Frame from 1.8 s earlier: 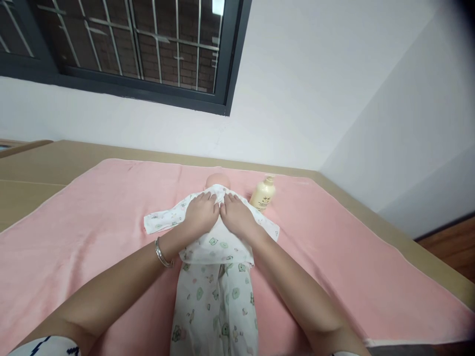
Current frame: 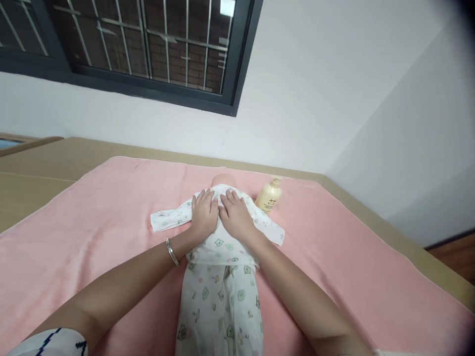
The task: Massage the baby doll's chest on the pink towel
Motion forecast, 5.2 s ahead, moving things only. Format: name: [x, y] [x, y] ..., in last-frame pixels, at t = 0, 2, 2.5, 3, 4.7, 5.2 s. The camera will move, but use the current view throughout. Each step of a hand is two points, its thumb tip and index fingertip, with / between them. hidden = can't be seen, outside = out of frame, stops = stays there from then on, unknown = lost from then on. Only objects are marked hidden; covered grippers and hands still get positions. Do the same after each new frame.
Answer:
left hand: [214, 198]/[216, 192] [215, 200]/[219, 196] [216, 201]/[219, 195] [255, 175]/[267, 182] [258, 221]/[264, 203] [236, 232]/[249, 207]

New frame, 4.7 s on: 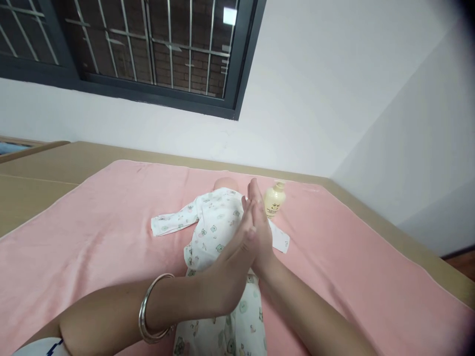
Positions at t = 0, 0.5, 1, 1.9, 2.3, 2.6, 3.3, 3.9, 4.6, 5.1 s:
left hand: [261, 227]/[267, 208] [237, 239]/[251, 212] [230, 197]/[233, 183] [217, 198]/[221, 193] [218, 200]/[222, 195] [220, 200]/[223, 196] [224, 204]/[228, 197] [222, 200]/[222, 193] [220, 202]/[220, 195] [219, 203]/[221, 197]
right hand: [256, 198]/[258, 177] [251, 288]/[262, 216] [207, 246]/[216, 193] [227, 206]/[223, 197] [218, 217]/[215, 200] [220, 216]/[218, 198] [219, 209]/[223, 197] [228, 207]/[228, 198] [230, 210]/[228, 202] [227, 213]/[226, 205]

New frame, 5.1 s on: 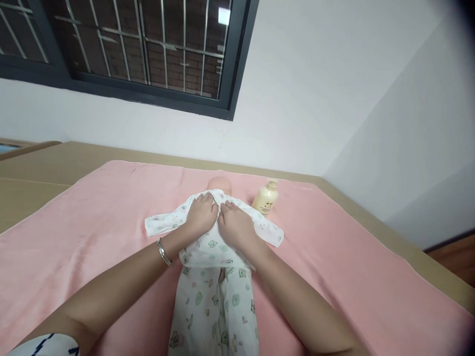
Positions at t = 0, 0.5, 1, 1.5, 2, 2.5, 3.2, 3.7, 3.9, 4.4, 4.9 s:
left hand: [214, 202]/[215, 196] [218, 208]/[215, 198] [215, 204]/[216, 199] [217, 202]/[219, 201] [217, 202]/[219, 203] [218, 204]/[217, 196] [217, 206]/[216, 197] [219, 209]/[216, 199] [218, 206]/[218, 200] [220, 212]/[221, 204] [222, 211]/[220, 200]
right hand: [221, 212]/[220, 204] [224, 205]/[222, 198] [222, 209]/[219, 204] [223, 210]/[222, 204] [223, 212]/[220, 204] [225, 205]/[226, 196] [223, 204]/[224, 195] [225, 205]/[225, 199] stops

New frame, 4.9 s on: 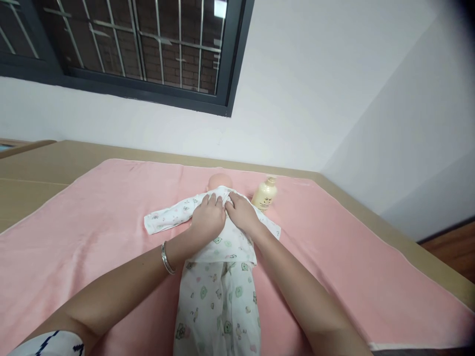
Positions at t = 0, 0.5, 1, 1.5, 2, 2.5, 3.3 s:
left hand: [222, 207]/[220, 197] [218, 200]/[218, 195] [216, 200]/[215, 192] [216, 201]/[214, 193] [215, 201]/[215, 193] [233, 193]/[235, 186] [245, 171]/[258, 180]
right hand: [228, 200]/[225, 198] [224, 205]/[222, 204] [227, 199]/[225, 187] [223, 202]/[219, 193] [221, 204]/[217, 196] [249, 186]/[245, 173] [262, 191]/[266, 174]

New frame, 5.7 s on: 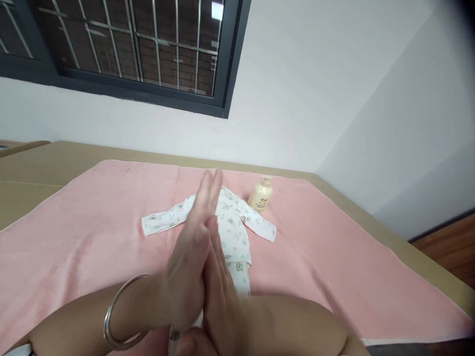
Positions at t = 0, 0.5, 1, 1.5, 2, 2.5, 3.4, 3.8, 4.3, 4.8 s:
baby doll in white patterned pajamas: [225, 242] [210, 243] [215, 241] stops
left hand: [206, 212]/[211, 174] [213, 188]/[210, 178] [208, 198]/[213, 192] [209, 199]/[213, 193] [209, 200]/[213, 193] [210, 199]/[213, 193] [212, 203]/[211, 195] [211, 200]/[210, 194] [213, 206]/[213, 191] [216, 204]/[216, 194]
right hand: [154, 326]/[207, 245] [212, 215]/[217, 185] [215, 205]/[211, 193] [216, 201]/[214, 193] [217, 200]/[222, 192] [211, 216]/[218, 198] [219, 208]/[218, 191] [215, 209]/[216, 194] [220, 204]/[221, 195] [224, 201]/[223, 193]

